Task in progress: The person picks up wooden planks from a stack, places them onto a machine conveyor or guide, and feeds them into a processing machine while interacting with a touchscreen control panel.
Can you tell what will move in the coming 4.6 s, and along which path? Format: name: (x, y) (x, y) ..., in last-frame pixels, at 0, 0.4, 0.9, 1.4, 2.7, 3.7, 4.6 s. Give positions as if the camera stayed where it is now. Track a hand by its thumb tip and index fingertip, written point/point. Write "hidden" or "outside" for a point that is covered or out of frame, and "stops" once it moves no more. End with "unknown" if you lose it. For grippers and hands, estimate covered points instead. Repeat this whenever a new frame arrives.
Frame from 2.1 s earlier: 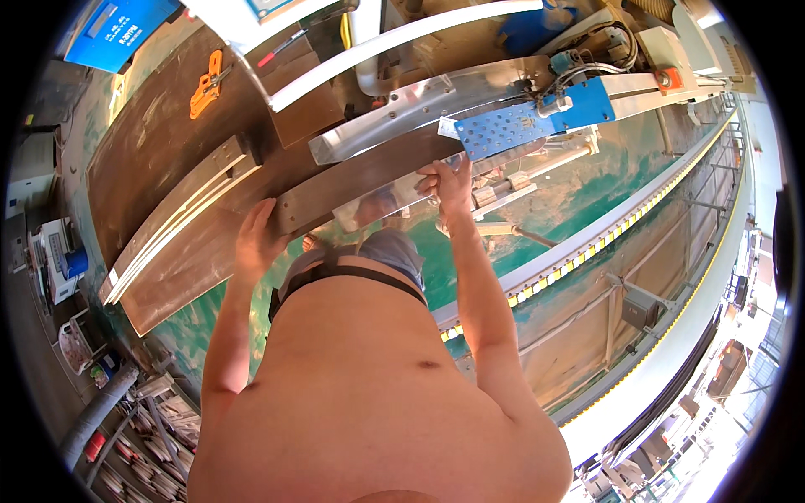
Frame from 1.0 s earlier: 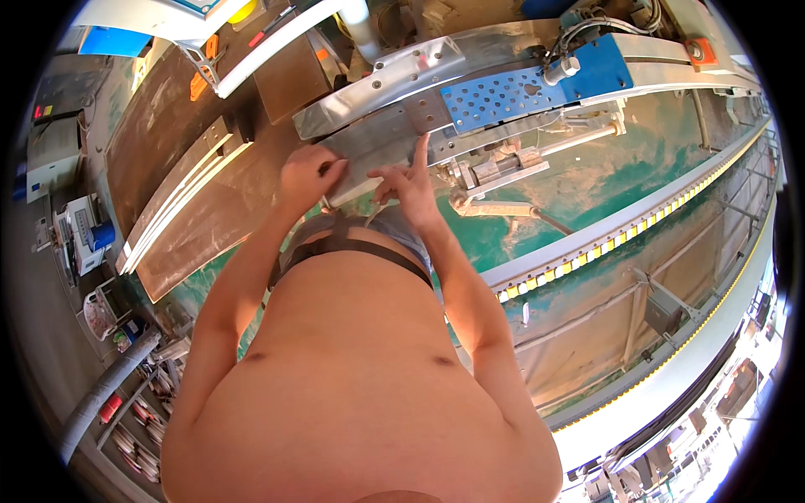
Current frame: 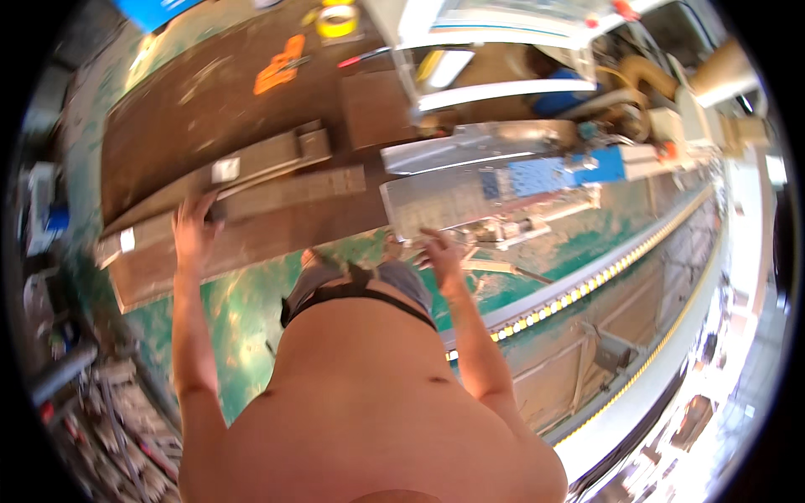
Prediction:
narrow brown plank with white label: (226, 207) (345, 220) (340, 205) (358, 200) (397, 189) (469, 173) (483, 170)
left hand: (219, 225)/(216, 194) (339, 234)/(347, 208) (366, 212)/(377, 185) (286, 239)/(270, 207) (230, 257)/(222, 224) (339, 216)/(343, 181) (176, 219)/(167, 184)
right hand: (428, 242)/(423, 230) (437, 228)/(436, 214) (431, 195)/(460, 185) (432, 198)/(465, 189) (481, 188)/(480, 179) (398, 234)/(405, 207) (472, 192)/(475, 183)

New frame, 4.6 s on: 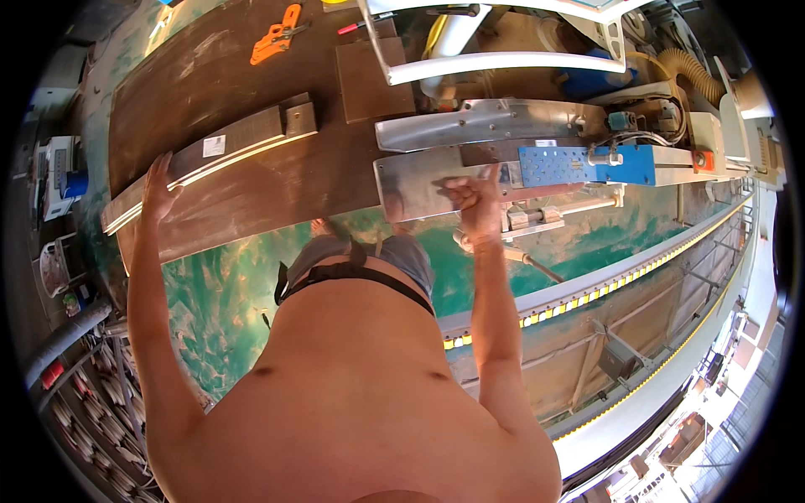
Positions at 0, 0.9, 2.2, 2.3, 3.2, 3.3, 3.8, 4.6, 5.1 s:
brown plank with white label: (195, 156) (323, 193) (369, 178) (371, 177) (389, 171) (392, 169) (409, 166) (482, 157) (474, 157)
left hand: (180, 186)/(171, 152) (323, 212)/(329, 185) (233, 234)/(225, 197) (231, 236)/(224, 196) (235, 229)/(236, 187) (236, 228)/(237, 187) (250, 223)/(251, 184) (353, 191)/(363, 147) (435, 178)/(450, 144)
right hand: (481, 175)/(489, 164) (438, 227)/(446, 206) (443, 185)/(482, 176) (444, 184)/(483, 176) (465, 179)/(502, 173) (468, 178)/(503, 172) (485, 174)/(494, 163) (516, 205)/(522, 191) (468, 194)/(465, 177)

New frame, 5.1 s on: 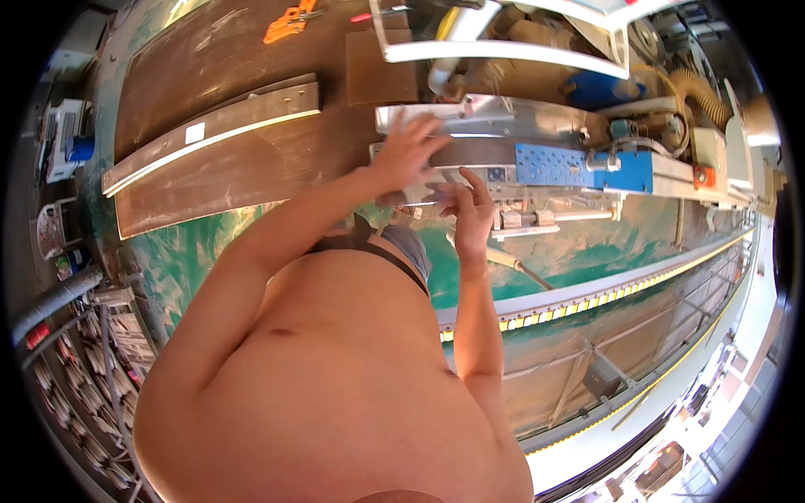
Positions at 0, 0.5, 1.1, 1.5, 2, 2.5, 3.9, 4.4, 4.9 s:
brown plank with white label: (201, 130) (200, 130) (292, 177) (348, 159) (363, 157) (357, 159) (442, 152) (479, 152) (483, 153)
left hand: (432, 170)/(449, 138) (244, 166)/(243, 161) (230, 201)/(233, 166) (271, 190)/(278, 151) (282, 189)/(284, 148) (196, 210)/(189, 165) (286, 186)/(293, 145) (366, 174)/(371, 131) (248, 137)/(235, 103)
right hand: (462, 187)/(461, 172) (293, 120)/(284, 92) (415, 186)/(416, 161) (450, 182)/(477, 176) (451, 172)/(486, 174) (452, 175)/(488, 176) (504, 191)/(511, 180) (377, 214)/(406, 182) (418, 191)/(448, 170)

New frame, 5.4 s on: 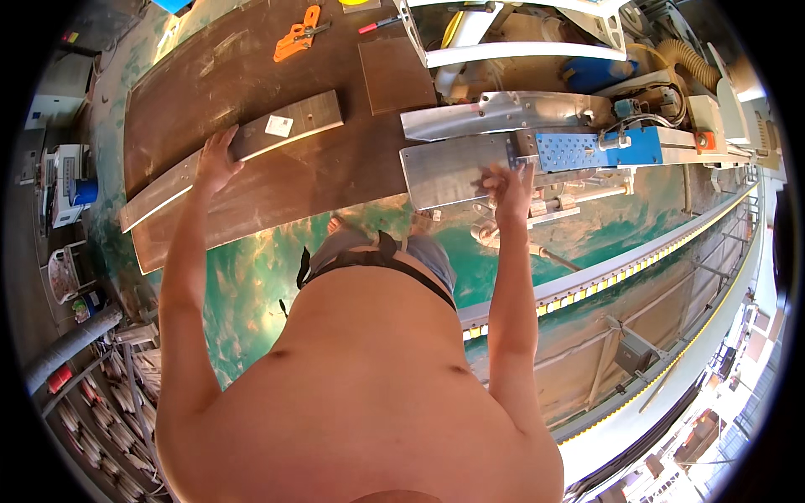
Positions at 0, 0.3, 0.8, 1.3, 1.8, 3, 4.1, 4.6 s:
wide brown plank with white label: (224, 148) (239, 183) (378, 178) (377, 173) (387, 172) (427, 161) (486, 151) (503, 152)
left hand: (241, 164)/(237, 125) (251, 205)/(249, 164) (385, 205)/(394, 156) (285, 222)/(284, 174) (279, 224)/(269, 175) (241, 234)/(239, 190) (387, 190)/(387, 147) (303, 146)/(293, 109)
right hand: (504, 170)/(510, 160) (488, 226)/(492, 212) (473, 205)/(484, 190) (471, 182)/(501, 175) (470, 181)/(503, 175) (524, 171)/(526, 165) (408, 224)/(430, 187) (460, 194)/(477, 176)

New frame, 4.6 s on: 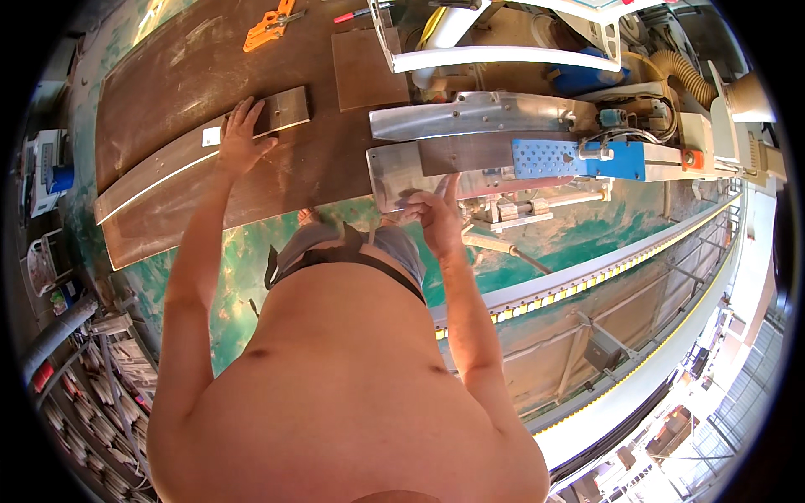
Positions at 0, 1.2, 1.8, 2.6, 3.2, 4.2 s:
wide brown plank with white label: (192, 148) (338, 178) (360, 167) (361, 164) (374, 160) (443, 146)
left hand: (271, 137)/(263, 98) (295, 222)/(299, 164) (284, 204)/(288, 155) (200, 236)/(184, 192) (192, 235)/(185, 192) (312, 189)/(318, 143)
right hand: (430, 192)/(449, 173) (492, 207)/(495, 199) (448, 173)/(481, 171) (446, 173)/(483, 174) (463, 174)/(492, 168) (461, 249)/(466, 238)

